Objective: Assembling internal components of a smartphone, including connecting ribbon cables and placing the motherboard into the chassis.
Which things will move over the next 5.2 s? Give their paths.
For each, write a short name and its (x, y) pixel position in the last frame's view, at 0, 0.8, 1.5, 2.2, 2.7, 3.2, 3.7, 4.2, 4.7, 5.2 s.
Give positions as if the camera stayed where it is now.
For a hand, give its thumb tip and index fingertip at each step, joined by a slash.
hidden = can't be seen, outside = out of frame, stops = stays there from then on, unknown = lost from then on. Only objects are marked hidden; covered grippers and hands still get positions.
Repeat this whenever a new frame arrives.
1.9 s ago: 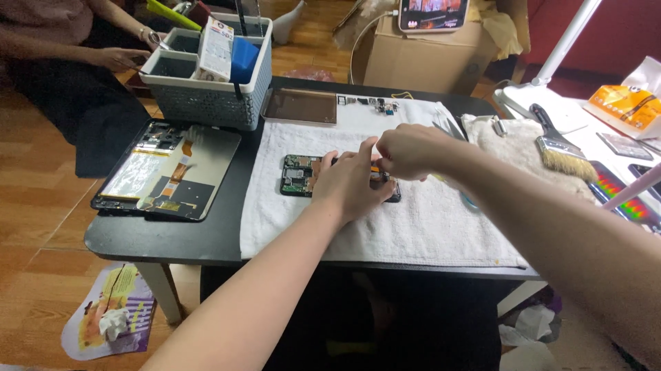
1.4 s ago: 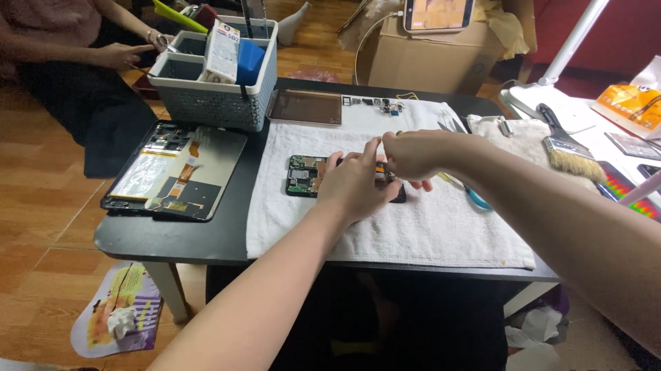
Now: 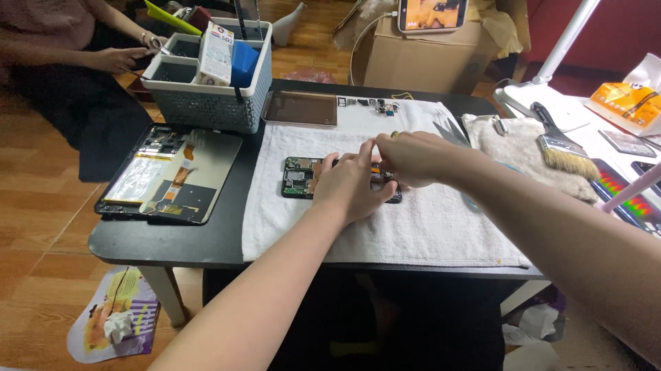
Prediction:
small thin metal screwdriver: hidden hidden hidden hidden (413, 154) (403, 166) (402, 173) stops
left hand: (394, 185)/(373, 145) (389, 190)/(374, 142) (389, 186)/(382, 171) (372, 172)/(372, 162) (370, 170)/(368, 156) (376, 171)/(369, 164) (385, 169)/(378, 169) (384, 170)/(378, 166) stops
right hand: (385, 165)/(386, 158) (395, 173)/(390, 171) (384, 165)/(388, 162) (423, 158)/(411, 150) (405, 156)/(408, 148) (410, 144)/(401, 160) (408, 147)/(400, 165) stops

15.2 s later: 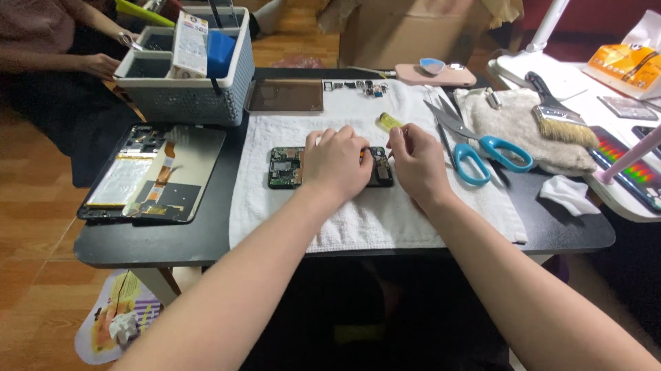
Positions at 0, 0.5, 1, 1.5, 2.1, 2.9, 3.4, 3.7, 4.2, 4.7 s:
small thin metal screwdriver: (390, 155) (391, 152) (392, 145) (385, 136) (377, 135) hidden hidden hidden hidden hidden
left hand: (369, 153)/(366, 153) (355, 121)/(362, 119) (359, 138)/(363, 136) (359, 145)/(364, 148) (363, 152)/(360, 157) (363, 155)/(361, 146) (357, 148)/(362, 141) stops
right hand: (399, 128)/(390, 147) (397, 129)/(391, 144) (401, 129)/(392, 139) (382, 130)/(378, 143) (371, 137)/(378, 145) (406, 105)/(401, 129) (446, 104)/(444, 106) (444, 96)/(442, 100) (444, 136)/(442, 140) (461, 137)/(456, 143)

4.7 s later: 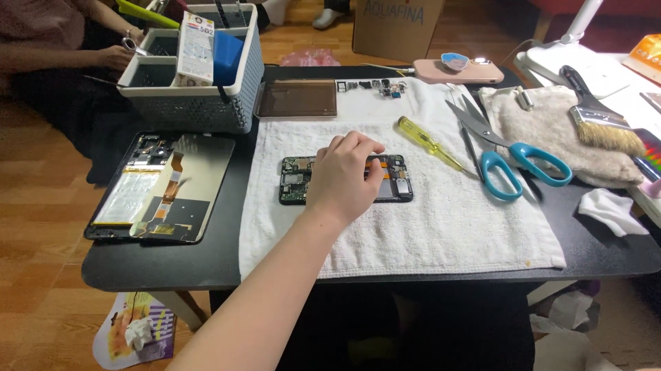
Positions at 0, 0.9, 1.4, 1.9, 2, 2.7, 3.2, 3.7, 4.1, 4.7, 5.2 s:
left hand: (374, 163)/(382, 155) (375, 164)/(382, 159) (342, 145)/(349, 140) (315, 110)/(322, 110) (320, 110)/(323, 112) (320, 113)/(321, 119) (318, 103)/(316, 117) (324, 125)/(322, 127) (291, 135)/(294, 137) (314, 105)/(319, 102) (330, 108)/(338, 104)
right hand: (493, 147)/(487, 153) outside/(512, 32) (383, 110)/(370, 132) (375, 118)/(363, 146) (378, 118)/(365, 146) (385, 118)/(370, 144) (388, 118)/(373, 144) (390, 112)/(373, 142) (386, 109)/(366, 149) (382, 114)/(366, 151) (439, 95)/(392, 120)

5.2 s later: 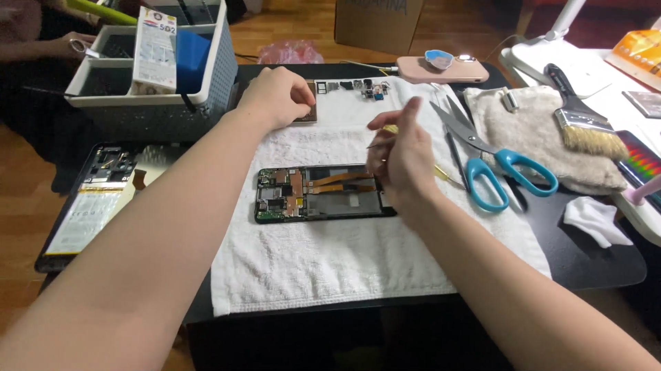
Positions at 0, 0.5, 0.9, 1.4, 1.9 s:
small thin metal screwdriver: (380, 145) (403, 136) (406, 152) (410, 174) (410, 174)
left hand: (306, 109)/(315, 105) (300, 162)/(314, 150) (300, 178)/(309, 150) (299, 180)/(303, 155) (164, 182)/(120, 149)
right hand: (419, 99)/(370, 126) (395, 139)/(390, 138) (425, 182)/(391, 167) (342, 203)/(357, 169) (342, 222)/(358, 160)

